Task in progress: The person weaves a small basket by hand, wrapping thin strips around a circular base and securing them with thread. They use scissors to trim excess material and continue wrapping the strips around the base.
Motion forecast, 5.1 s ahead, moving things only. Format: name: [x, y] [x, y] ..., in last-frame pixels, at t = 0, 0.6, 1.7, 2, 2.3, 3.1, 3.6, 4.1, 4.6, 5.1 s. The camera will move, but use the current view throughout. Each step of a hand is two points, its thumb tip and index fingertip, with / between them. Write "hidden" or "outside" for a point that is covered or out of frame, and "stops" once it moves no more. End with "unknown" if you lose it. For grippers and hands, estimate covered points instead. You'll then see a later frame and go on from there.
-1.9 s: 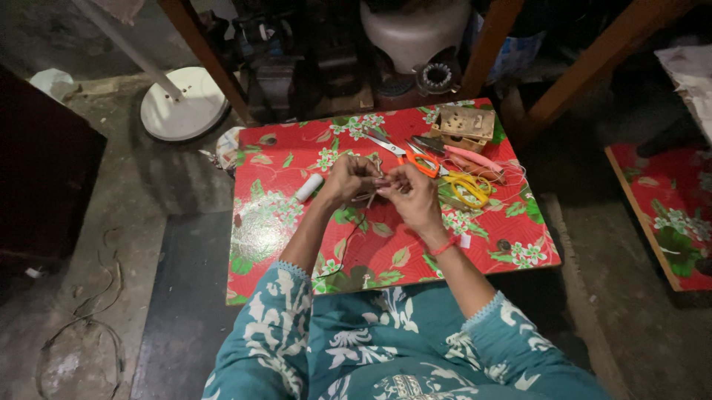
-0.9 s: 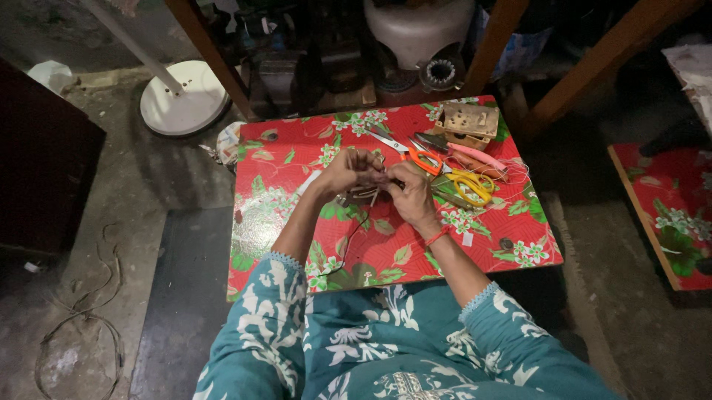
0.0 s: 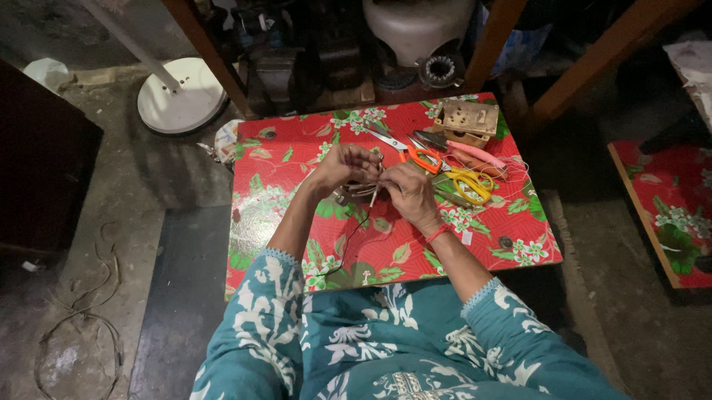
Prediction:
length of white thread: [380, 176] [381, 173] [382, 180] [387, 186] [387, 187] [393, 181] [388, 179] [392, 180] [396, 181] [391, 174]
left hand: [369, 176]/[376, 160] [375, 184]/[378, 147] [370, 174]/[370, 169] [359, 176]/[357, 168] [358, 176]/[357, 163] [385, 169]/[373, 172] [376, 170]/[374, 168] [386, 168]/[383, 172] [389, 181]/[384, 180] [390, 190]/[384, 177]
right hand: [385, 181]/[384, 179] [385, 179]/[384, 170] [389, 177]/[392, 178] [395, 191]/[399, 190] [396, 193]/[399, 192] [400, 174]/[399, 179] [390, 185]/[392, 189] [395, 182]/[393, 184] [398, 175]/[397, 181] [400, 163]/[397, 171]

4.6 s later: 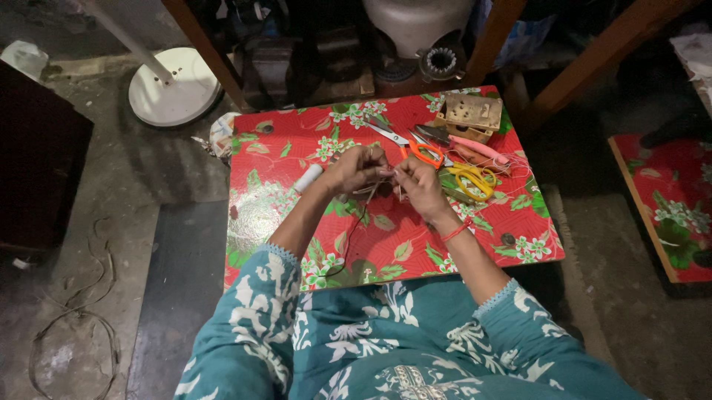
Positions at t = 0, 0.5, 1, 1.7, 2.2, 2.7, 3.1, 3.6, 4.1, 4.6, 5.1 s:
round copper-wound stator with white leads: [360, 176] [358, 171] [358, 174] [359, 167] [361, 167] [363, 165] stops
length of white thread: [395, 176] [389, 168] [371, 197] [375, 173] [381, 172] [380, 172] [381, 171] [384, 171] [385, 170] [379, 175] [377, 173]
left hand: [388, 175]/[383, 175] [389, 184]/[383, 171] [383, 177]/[378, 176] [379, 171]/[375, 171] [378, 168]/[373, 169] [377, 165]/[375, 163] [378, 165]/[374, 167] [377, 171]/[378, 165] [378, 174]/[374, 169] [382, 159]/[372, 174] [380, 159]/[378, 162]
right hand: [397, 170]/[396, 175] [399, 157]/[396, 166] [368, 230]/[368, 224] [380, 178]/[381, 170] [391, 171]/[389, 166] [381, 177]/[397, 156] [382, 177]/[398, 158] [389, 177]/[396, 163] [390, 180]/[395, 166] [383, 177]/[387, 172] [379, 174]/[384, 172]

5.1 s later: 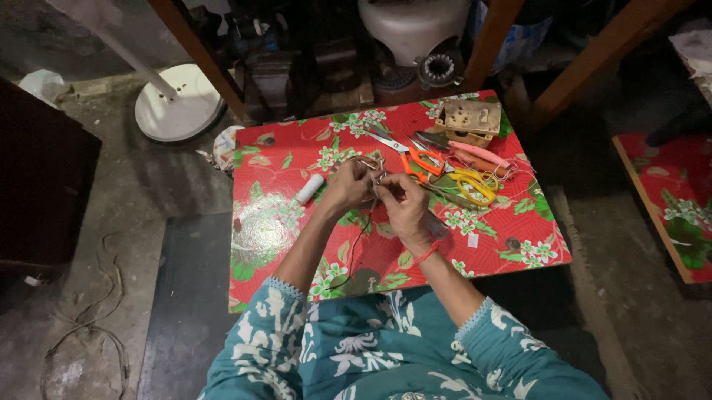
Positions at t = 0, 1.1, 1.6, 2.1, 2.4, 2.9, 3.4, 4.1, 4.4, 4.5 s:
length of white thread: [376, 184] [393, 187] [392, 184] [389, 188] [390, 211] [398, 239] [414, 249] [403, 237] [388, 218] [366, 210]
left hand: [379, 170]/[378, 173] [372, 200]/[378, 183] [398, 275]/[398, 258] [408, 274]/[410, 266] [390, 235]/[388, 222] [327, 224]/[335, 222] [410, 258]/[406, 239] [425, 275]/[401, 208] [324, 232]/[329, 234] [280, 226]/[282, 232]
right hand: [378, 186]/[384, 184] [399, 202]/[407, 190] [390, 194]/[403, 179] [394, 188]/[399, 185] [400, 223]/[405, 219] [455, 240]/[454, 241] [429, 249]/[428, 247] [403, 246]/[403, 246] [445, 213]/[444, 221] [454, 200]/[453, 206]

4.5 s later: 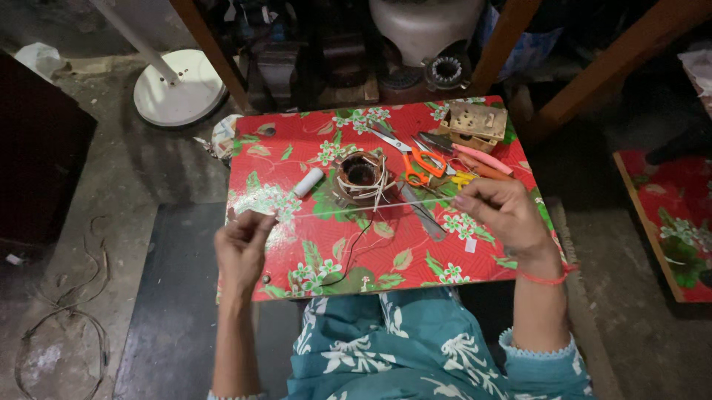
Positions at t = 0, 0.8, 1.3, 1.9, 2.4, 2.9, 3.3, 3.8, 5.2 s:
length of white thread: [365, 209] [369, 197] [387, 213] [361, 206] [352, 195] [356, 197] [357, 145] [326, 189] [443, 263]
left hand: [276, 220]/[277, 226] [269, 207]/[275, 212] [353, 238]/[327, 188] [271, 217]/[275, 223] [251, 212]/[258, 213] [226, 211]/[240, 217] [229, 200]/[239, 206] [164, 208]/[174, 227] [417, 286]/[425, 283]
right hand: [456, 204]/[454, 210] [458, 193]/[454, 198] [407, 209]/[411, 216] [447, 200]/[446, 205] [451, 185]/[450, 185] [474, 169]/[472, 167] [486, 83]/[487, 91] [488, 161]/[489, 165] [467, 226]/[473, 217]

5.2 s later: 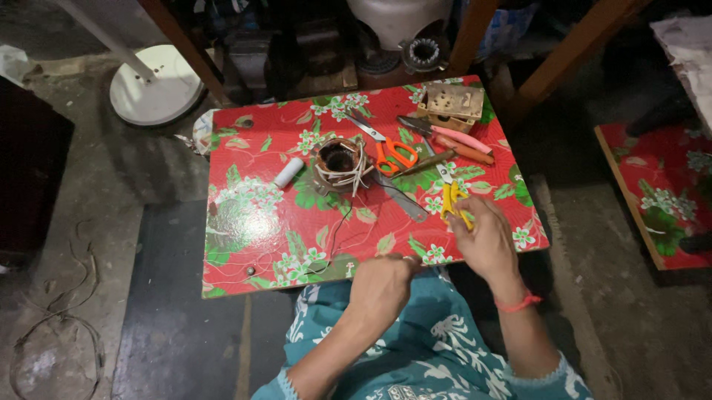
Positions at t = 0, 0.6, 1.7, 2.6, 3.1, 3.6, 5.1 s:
length of white thread: [429, 249] [400, 258] [387, 217] [401, 230] [401, 227] [386, 202] [380, 196]
left hand: [405, 273]/[413, 269] [399, 267]/[387, 266] [352, 203]/[355, 205] [338, 188]/[340, 163] [342, 195]/[347, 166] [344, 197]/[347, 171] [341, 193]/[351, 166]
right hand: [451, 211]/[457, 202] [406, 259]/[405, 257] [422, 206]/[421, 210] [405, 218]/[408, 220] [403, 218]/[406, 219] [385, 197]/[391, 187] [370, 181]/[369, 160]

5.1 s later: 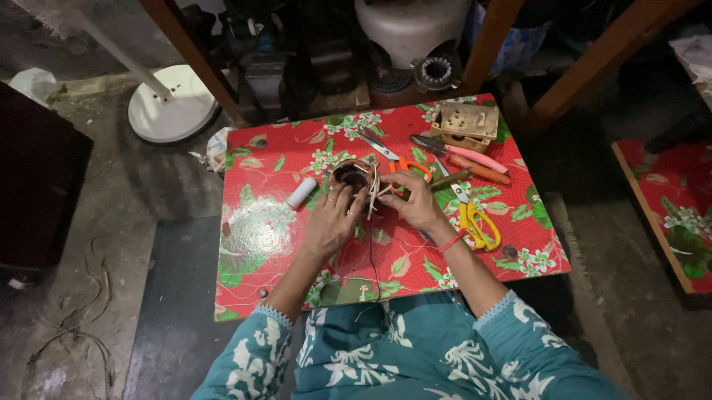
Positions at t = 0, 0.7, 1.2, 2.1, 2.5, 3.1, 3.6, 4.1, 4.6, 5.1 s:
length of white thread: [392, 217] [390, 228] [391, 229] [392, 232] [392, 232] [389, 233] [390, 235] [392, 235] [391, 234] [367, 222]
right hand: [381, 201]/[381, 181] [378, 199]/[377, 186] [386, 196]/[378, 184] [382, 199]/[379, 185] [381, 197]/[371, 189] [375, 199]/[371, 189] [378, 199]/[374, 195] [375, 202]/[373, 197] [371, 205]/[372, 194] [365, 222]/[370, 213]

